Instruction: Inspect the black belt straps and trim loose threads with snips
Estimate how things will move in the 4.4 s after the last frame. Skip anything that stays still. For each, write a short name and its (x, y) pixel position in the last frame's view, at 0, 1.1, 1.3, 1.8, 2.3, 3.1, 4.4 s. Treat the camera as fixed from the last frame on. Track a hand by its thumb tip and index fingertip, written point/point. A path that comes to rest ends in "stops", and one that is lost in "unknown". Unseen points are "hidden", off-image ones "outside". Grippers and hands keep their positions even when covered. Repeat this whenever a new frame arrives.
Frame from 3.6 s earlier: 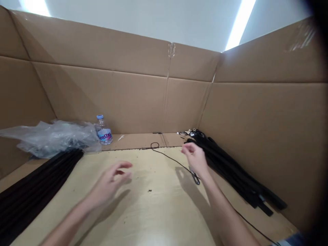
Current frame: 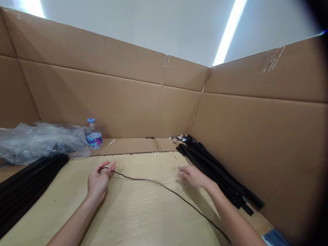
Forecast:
black cord: (167, 188) (163, 196) (163, 197) (160, 196) (148, 182) (150, 190) (152, 193)
black belt strap: hidden hidden (204, 171) (174, 159) (158, 156) (152, 160) (156, 160)
left hand: (112, 167)/(110, 162) (118, 167)/(115, 165) (118, 169)/(116, 165) (121, 171)/(119, 167) (141, 143)/(142, 145) (136, 154)/(138, 153) (140, 156)/(139, 157)
right hand: (180, 172)/(181, 176) (189, 161)/(187, 159) (186, 158)/(184, 156) (170, 152)/(168, 155) (149, 151)/(147, 153) (143, 156)/(140, 161) (141, 160)/(143, 160)

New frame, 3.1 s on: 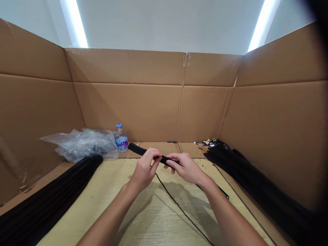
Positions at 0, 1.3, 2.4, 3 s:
black belt strap: (177, 166) (181, 167) (182, 165) (183, 163)
right hand: (167, 161)/(164, 166) (165, 165)/(167, 166) (166, 162)/(170, 166) (168, 160)/(171, 166)

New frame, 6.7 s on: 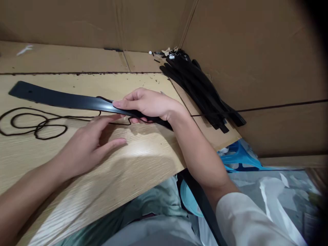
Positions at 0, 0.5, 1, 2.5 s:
black cord: (46, 123) hidden hidden outside
black belt strap: (128, 112) (134, 108) (129, 109) (127, 123)
right hand: (113, 104)/(128, 120) (118, 98)/(129, 112) (112, 99)/(122, 114) (99, 112)/(120, 124)

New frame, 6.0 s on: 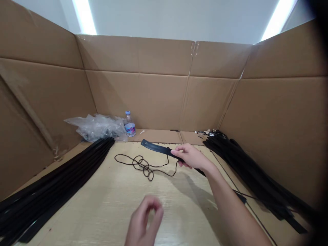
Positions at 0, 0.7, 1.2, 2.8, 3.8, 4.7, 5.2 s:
black belt strap: (190, 163) (193, 146) (184, 138) (174, 145) (172, 138) stops
left hand: (166, 190)/(164, 189) (175, 156)/(172, 152) (167, 139)/(167, 146) (150, 136)/(150, 140) (165, 138)/(165, 135) (162, 134)/(161, 139) (162, 134)/(157, 141)
right hand: (171, 151)/(176, 159) (177, 137)/(181, 145) (175, 135)/(178, 143) (166, 146)/(163, 142) (168, 137)/(167, 133) (167, 136)/(165, 137) (165, 137)/(163, 135)

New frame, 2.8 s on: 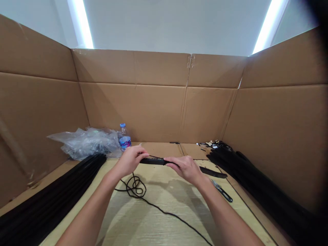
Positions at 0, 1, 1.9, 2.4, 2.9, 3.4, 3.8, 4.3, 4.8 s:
black cord: (137, 191) (144, 199) stops
black belt strap: (177, 164) (174, 157) (174, 162) (175, 161) (172, 164) (169, 163) (173, 169) (175, 175) (176, 171)
left hand: (148, 153)/(148, 158) (166, 157)/(166, 153) (163, 153)/(160, 159) (163, 153)/(156, 161) (164, 155)/(156, 158) (160, 155)/(153, 159) (160, 155)/(154, 160) (160, 157)/(155, 157) (157, 158)/(156, 160)
right hand: (168, 165)/(164, 160) (169, 157)/(168, 151) (168, 156)/(166, 157) (166, 157)/(163, 154) (165, 160)/(159, 150) (162, 163)/(160, 147) (162, 164)/(163, 158) (160, 169)/(160, 147) (165, 170)/(161, 153)

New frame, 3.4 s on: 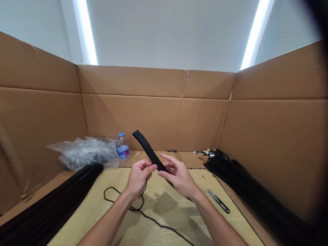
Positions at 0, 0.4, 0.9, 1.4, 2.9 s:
black belt strap: (167, 174) (170, 179) (171, 185) (172, 182) (175, 180)
left hand: (157, 165)/(151, 169) (157, 165)/(151, 171) (157, 167)/(153, 167) (155, 168)/(154, 170) (159, 169)/(154, 175)
right hand: (159, 174)/(158, 157) (160, 174)/(161, 168) (157, 179)/(158, 157) (162, 180)/(159, 163) (163, 173)/(161, 163)

